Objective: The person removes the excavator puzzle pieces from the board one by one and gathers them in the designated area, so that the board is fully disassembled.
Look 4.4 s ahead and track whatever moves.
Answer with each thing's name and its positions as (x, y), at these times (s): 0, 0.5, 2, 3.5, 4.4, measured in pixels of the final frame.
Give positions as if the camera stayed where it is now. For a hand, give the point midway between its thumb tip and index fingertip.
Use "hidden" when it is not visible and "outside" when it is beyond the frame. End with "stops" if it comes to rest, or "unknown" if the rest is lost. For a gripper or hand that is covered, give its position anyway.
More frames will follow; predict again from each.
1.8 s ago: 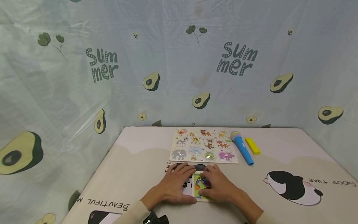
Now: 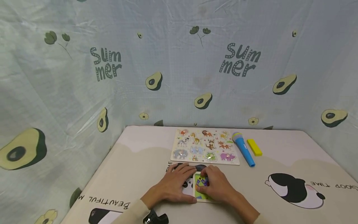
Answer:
green puzzle piece with excavator arm: (199, 179) (199, 179) (199, 180) (203, 174) (224, 169)
right hand: (196, 180) (195, 181) (194, 184) (201, 172) (222, 166)

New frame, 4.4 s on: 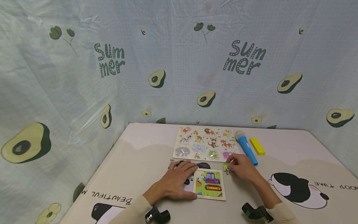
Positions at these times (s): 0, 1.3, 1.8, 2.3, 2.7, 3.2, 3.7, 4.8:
puzzle piece with purple cab window: (208, 175) (208, 175) (208, 175) (208, 175) (208, 175) (208, 175) (208, 175) (228, 163)
right hand: (225, 165) (223, 165) (212, 167) (202, 177) (201, 177) (202, 175) (202, 177) (226, 162)

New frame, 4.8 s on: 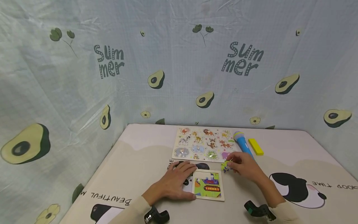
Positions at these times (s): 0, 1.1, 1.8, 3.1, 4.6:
right hand: (224, 162) (231, 166) (232, 167) (211, 176) (210, 177)

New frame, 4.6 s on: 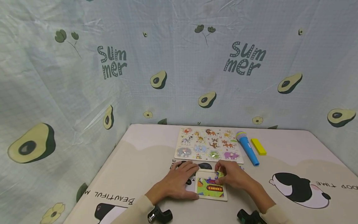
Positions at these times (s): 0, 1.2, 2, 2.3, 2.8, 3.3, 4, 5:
green corner puzzle piece with cab edge: (220, 175) (241, 164) (246, 169) stops
right hand: (213, 177) (235, 163) (243, 167) (244, 167) (244, 168) (242, 164) (213, 171) (201, 183)

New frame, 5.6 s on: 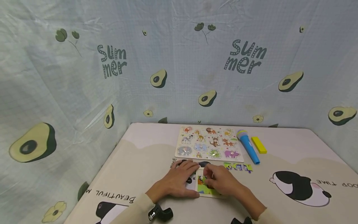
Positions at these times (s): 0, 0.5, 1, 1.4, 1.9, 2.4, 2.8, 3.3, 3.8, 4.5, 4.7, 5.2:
green puzzle piece with orange bucket: (202, 180) (210, 174) (226, 168) (229, 172) stops
puzzle piece with purple and red excavator body: (210, 183) (210, 183) (210, 183) (210, 183) (210, 183) (210, 183) (210, 183) (210, 181) (209, 180) (211, 177) (213, 174) (226, 174)
right hand: (201, 178) (210, 170) (225, 165) (229, 169) (230, 172) (231, 174) (226, 172) (206, 181) (204, 182) (205, 176) (207, 173) (221, 169)

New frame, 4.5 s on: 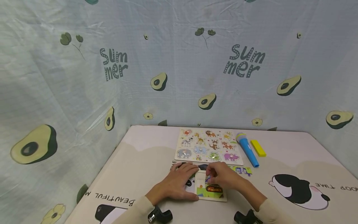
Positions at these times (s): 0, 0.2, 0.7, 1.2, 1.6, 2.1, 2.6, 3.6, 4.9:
puzzle piece with purple and red excavator body: (210, 180) (213, 177) (225, 177) (240, 178) (240, 178) (239, 178) (237, 179) hidden hidden
right hand: (205, 179) (207, 176) (220, 172) (236, 174) (237, 175) (237, 175) (231, 173) (213, 187) (214, 183)

